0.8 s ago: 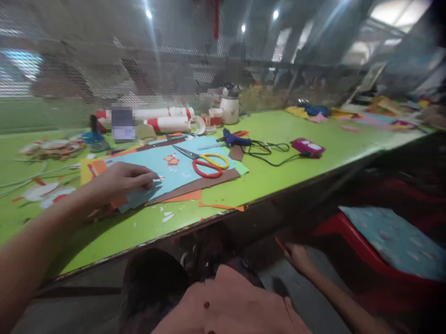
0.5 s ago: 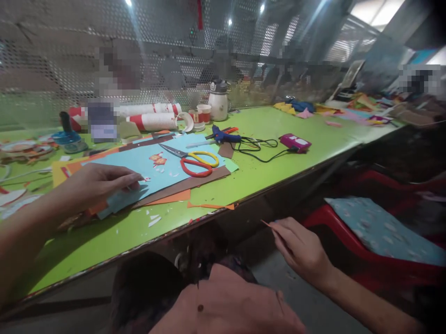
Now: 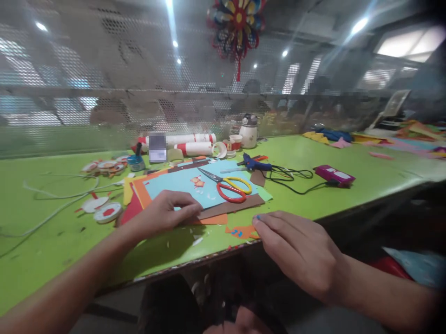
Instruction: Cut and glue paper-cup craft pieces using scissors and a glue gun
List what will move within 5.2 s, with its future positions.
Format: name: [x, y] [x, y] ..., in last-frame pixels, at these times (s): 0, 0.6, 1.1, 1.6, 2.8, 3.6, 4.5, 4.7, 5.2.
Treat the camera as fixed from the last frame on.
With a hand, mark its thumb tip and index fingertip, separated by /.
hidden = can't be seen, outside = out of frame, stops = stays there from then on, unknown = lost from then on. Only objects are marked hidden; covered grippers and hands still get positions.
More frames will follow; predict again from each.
orange paper cutout with blue marks: [243, 232] [186, 188] [189, 186] [190, 195] [188, 197] [179, 196] [182, 196] stops
left hand: [202, 208]/[198, 218] [196, 190]/[195, 196] [190, 186]/[189, 193] [190, 190]/[186, 196] [192, 187]/[190, 194] [189, 186]/[187, 188] stops
right hand: [268, 240]/[253, 228] [201, 194]/[200, 191] [201, 190]/[197, 190] [191, 196]/[194, 203] [186, 194]/[192, 203] [197, 193]/[202, 201] [194, 200]/[200, 209] [192, 201]/[199, 211] [195, 199]/[201, 205]

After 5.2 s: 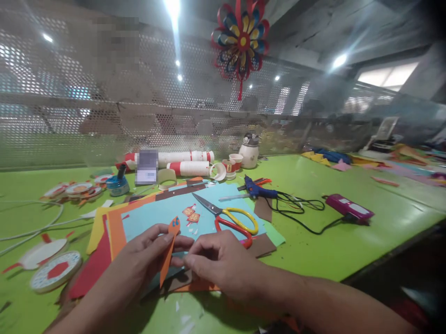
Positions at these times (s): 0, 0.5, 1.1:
right hand: [185, 263]/[193, 277] [189, 241]/[200, 265] [197, 221]/[201, 240]

